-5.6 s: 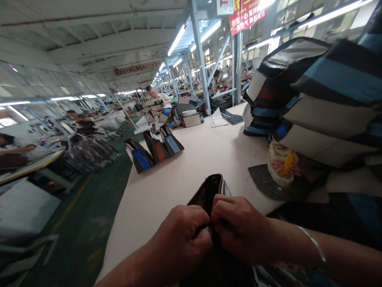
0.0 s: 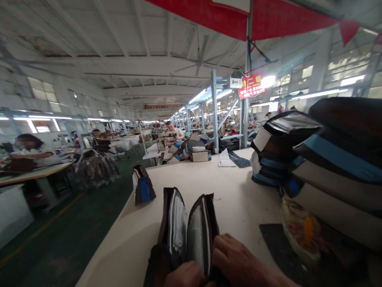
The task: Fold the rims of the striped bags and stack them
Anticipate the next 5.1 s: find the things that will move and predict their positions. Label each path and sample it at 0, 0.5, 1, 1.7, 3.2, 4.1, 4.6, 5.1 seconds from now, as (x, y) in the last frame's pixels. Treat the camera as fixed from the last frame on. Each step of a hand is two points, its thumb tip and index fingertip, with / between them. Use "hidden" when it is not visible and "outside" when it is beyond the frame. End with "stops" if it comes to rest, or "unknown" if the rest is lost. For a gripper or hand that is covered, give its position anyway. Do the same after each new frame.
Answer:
dark bag with light blue stripe: (203, 238) outside outside outside outside outside outside outside
dark bag with brown stripe: (174, 193) (187, 233) stops
right hand: (208, 271)/(211, 264) outside outside outside/(291, 286) outside outside outside outside

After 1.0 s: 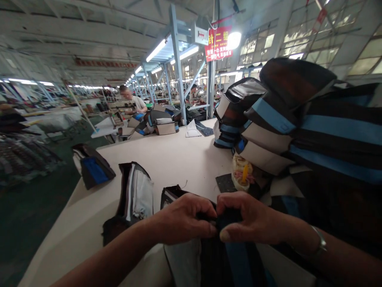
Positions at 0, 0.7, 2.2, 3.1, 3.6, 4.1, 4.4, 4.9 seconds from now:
dark bag with light blue stripe: (218, 247) (216, 241) (196, 256) (190, 263) (193, 261) (194, 259) (194, 260) (201, 259)
left hand: (215, 236)/(214, 231) (210, 222)/(213, 232) (161, 246)/(178, 244) (184, 250)/(183, 254) (190, 251)/(188, 254) (189, 254)/(188, 255) (193, 255)/(185, 257) (190, 249)/(190, 262)
right hand: (225, 241)/(222, 224) (223, 221)/(221, 219) (205, 252)/(208, 241) (201, 239)/(197, 247) (198, 258)/(201, 249) (199, 255)/(201, 250) (202, 249)/(202, 250) (206, 244)/(202, 247)

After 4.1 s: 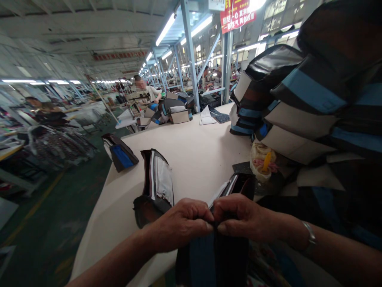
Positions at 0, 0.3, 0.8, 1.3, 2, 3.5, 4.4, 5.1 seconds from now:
dark bag with light blue stripe: (216, 238) (216, 238) (222, 238) (219, 248) (220, 245) (212, 211) (222, 230) (224, 228)
left hand: (211, 233)/(210, 233) (215, 234)/(208, 235) (211, 228)/(212, 239) (220, 241)/(212, 254) (206, 228)/(209, 238) (222, 204)/(211, 201) (239, 244)/(224, 231) (229, 234)/(223, 231)
right hand: (221, 235)/(222, 230) (224, 230)/(224, 230) (227, 225)/(223, 227) (234, 251)/(226, 251) (224, 239)/(240, 243) (245, 223)/(231, 190) (243, 235)/(237, 221) (243, 226)/(239, 224)

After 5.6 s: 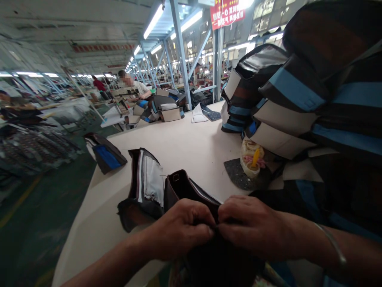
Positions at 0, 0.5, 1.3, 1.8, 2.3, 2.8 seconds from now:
dark bag with light blue stripe: (210, 233) (219, 233) (200, 232) (194, 235) (199, 229) (200, 224)
left hand: (209, 238)/(212, 239) (225, 243)/(219, 247) (169, 238)/(186, 230) (201, 239)/(194, 236) (189, 227)/(188, 231) (186, 233)/(186, 241)
right hand: (230, 232)/(227, 239) (238, 220)/(237, 227) (211, 252)/(210, 222) (206, 240)/(206, 226) (211, 221)/(206, 220) (211, 236)/(202, 232)

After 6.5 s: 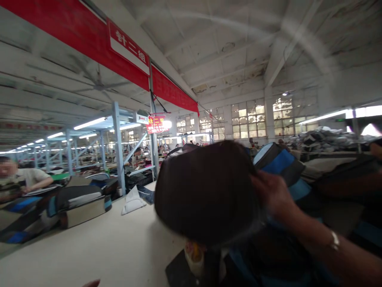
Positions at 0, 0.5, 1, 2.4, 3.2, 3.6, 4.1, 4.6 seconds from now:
dark bag with light blue stripe: (206, 194) (231, 161) (216, 175) stops
right hand: (243, 177)/(245, 188) (236, 154)/(239, 155) (197, 190)/(195, 185) outside outside outside outside outside

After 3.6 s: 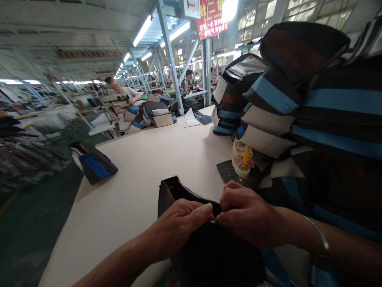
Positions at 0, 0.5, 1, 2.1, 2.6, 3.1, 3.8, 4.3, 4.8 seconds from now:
dark bag with brown stripe: (209, 242) (222, 238) (199, 231) (191, 246) (194, 247) (194, 246) (196, 240) (195, 245) (199, 248)
left hand: (216, 214)/(210, 236) (214, 232)/(213, 242) (173, 219)/(169, 226) (189, 247)/(183, 253) (190, 251)/(182, 256) (189, 239)/(178, 251) (181, 237)/(180, 248) (191, 256)/(175, 273) (193, 268)/(194, 269)
right hand: (229, 222)/(222, 227) (238, 228)/(239, 227) (206, 230)/(202, 205) (194, 240)/(196, 235) (198, 250)/(195, 234) (195, 232)/(196, 232) (198, 226)/(194, 226) (208, 260)/(204, 263) (205, 269)/(221, 257)

